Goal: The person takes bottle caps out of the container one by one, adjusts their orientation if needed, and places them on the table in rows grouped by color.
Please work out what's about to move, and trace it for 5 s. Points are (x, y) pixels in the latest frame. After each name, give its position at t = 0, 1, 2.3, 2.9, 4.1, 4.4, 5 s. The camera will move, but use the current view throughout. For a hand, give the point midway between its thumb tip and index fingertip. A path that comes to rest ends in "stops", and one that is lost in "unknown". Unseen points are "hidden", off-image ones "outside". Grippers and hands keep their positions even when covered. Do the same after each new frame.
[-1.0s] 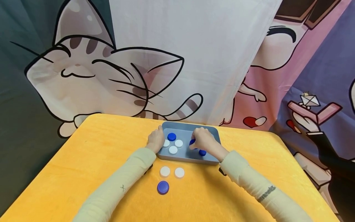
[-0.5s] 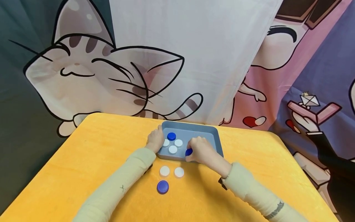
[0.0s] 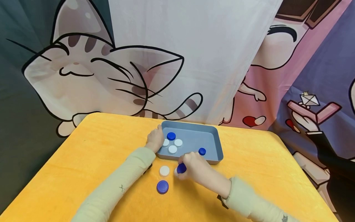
large blue bottle cap: (181, 168) (176, 187) stops
right hand: (178, 173) (175, 192) (174, 185) (175, 155) (178, 143) (178, 144) (176, 146)

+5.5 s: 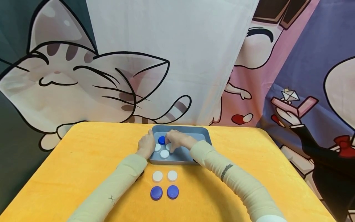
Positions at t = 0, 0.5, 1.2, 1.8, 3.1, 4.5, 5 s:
white bottle cap: (169, 147) (170, 144) (178, 142) (183, 152) (184, 176) stops
right hand: (167, 149) (169, 146) (177, 145) (181, 155) (183, 181) (187, 155) (191, 151)

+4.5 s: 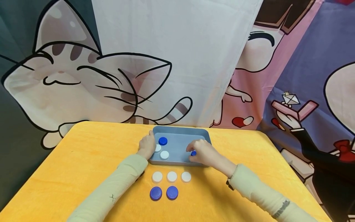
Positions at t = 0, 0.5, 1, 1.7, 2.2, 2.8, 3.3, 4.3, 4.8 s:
small blue bottle cap: (194, 154) (194, 154) (194, 153) (194, 152) (194, 145) (192, 163) (189, 183) (187, 192) (187, 193)
right hand: (187, 156) (191, 152) (191, 156) (192, 156) (192, 148) (189, 166) (185, 186) (183, 198) (180, 175)

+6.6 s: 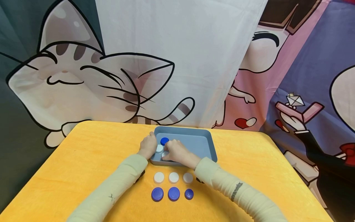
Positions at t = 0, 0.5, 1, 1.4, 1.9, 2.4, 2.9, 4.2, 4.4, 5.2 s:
white bottle cap: (165, 155) (164, 156) (164, 156) (164, 156) (170, 152) (179, 150) (187, 156) (201, 179) stops
right hand: (162, 156) (162, 157) (161, 157) (161, 157) (167, 153) (175, 151) (185, 158) (199, 183) (199, 183) (196, 169)

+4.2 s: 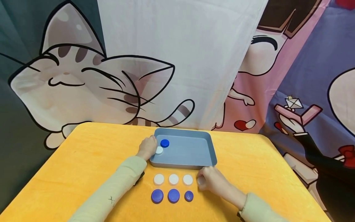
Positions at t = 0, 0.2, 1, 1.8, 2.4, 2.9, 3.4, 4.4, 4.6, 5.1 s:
right hand: (198, 184) (199, 184) (196, 170) (187, 153) (175, 144) (168, 139) (164, 140) (160, 145) stops

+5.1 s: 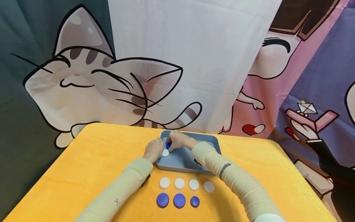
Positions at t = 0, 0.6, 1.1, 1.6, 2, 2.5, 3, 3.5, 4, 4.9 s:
large blue bottle cap: (169, 145) (172, 143) (177, 140) (189, 147) (200, 157) (209, 175) (213, 199) (210, 205) stops
right hand: (167, 148) (169, 146) (175, 144) (186, 150) (196, 160) (205, 179) (210, 205) (207, 211) (205, 211) (204, 171)

